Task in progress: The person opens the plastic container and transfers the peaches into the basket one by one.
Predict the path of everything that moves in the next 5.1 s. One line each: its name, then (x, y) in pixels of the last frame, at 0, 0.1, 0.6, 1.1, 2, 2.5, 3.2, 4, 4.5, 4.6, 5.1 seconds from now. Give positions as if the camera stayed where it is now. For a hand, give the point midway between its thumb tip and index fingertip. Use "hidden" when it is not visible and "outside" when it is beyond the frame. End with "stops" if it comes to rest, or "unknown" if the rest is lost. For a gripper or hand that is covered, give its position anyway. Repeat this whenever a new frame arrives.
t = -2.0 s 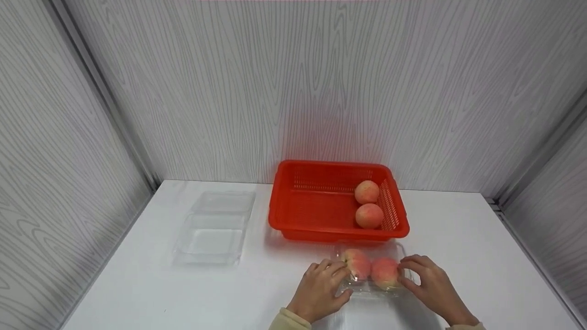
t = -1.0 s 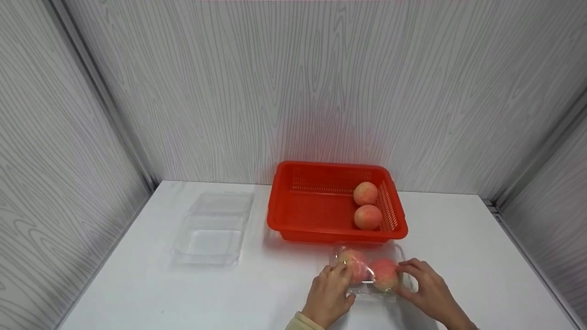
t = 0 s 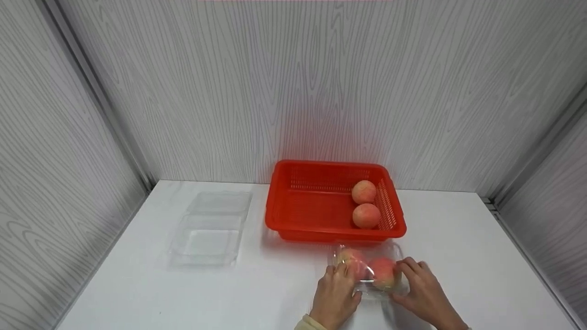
left hand: (351, 277) (351, 276) (352, 274) (349, 270) (351, 268) (348, 264) (348, 259) (351, 263) (354, 259) (353, 260) (353, 265)
right hand: (387, 276) (387, 276) (387, 274) (386, 274) (388, 271) (391, 269) stops

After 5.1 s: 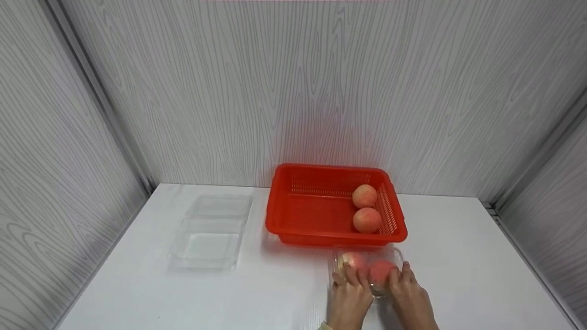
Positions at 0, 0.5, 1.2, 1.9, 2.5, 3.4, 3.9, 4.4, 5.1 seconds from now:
left hand: (354, 270) (352, 271) (346, 273) (344, 262) (339, 251) (336, 265) (339, 273) (340, 279) (343, 279)
right hand: (396, 274) (396, 273) (395, 272) (398, 260) (409, 256) (405, 269) (386, 271) (374, 271) (368, 266)

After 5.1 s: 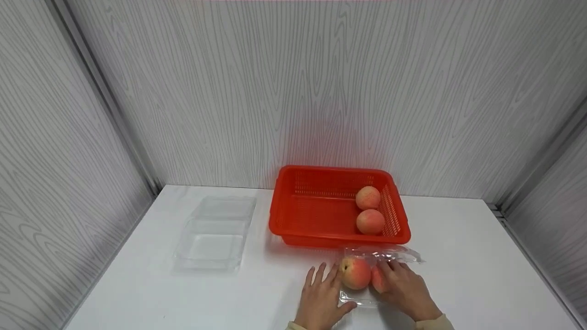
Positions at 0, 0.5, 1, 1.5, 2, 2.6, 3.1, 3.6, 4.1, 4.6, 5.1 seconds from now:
pink and yellow peach: (388, 279) (388, 278) (388, 278) (389, 276) (395, 276) (403, 277) (410, 279) (419, 281) (426, 280) (433, 273) (440, 258)
right hand: (371, 268) (371, 270) (372, 269) (375, 268) (379, 269) (387, 269) (394, 269) (404, 270) (412, 270) (420, 261) (427, 246)

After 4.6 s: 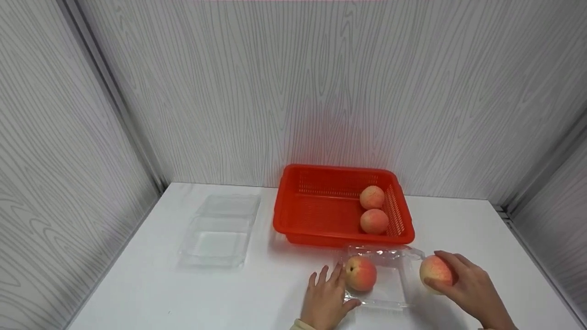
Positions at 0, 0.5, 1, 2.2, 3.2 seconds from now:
pink and yellow peach: (437, 273) (444, 259) (438, 243) (425, 219) (406, 201)
right hand: (424, 261) (431, 247) (427, 232) (415, 207) (396, 190)

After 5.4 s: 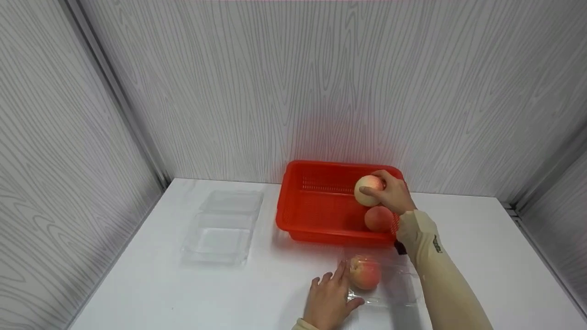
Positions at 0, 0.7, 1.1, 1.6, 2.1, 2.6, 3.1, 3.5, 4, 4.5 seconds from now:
pink and yellow peach: hidden (367, 198) (360, 203) (359, 206) (360, 208) (357, 216) (352, 220) stops

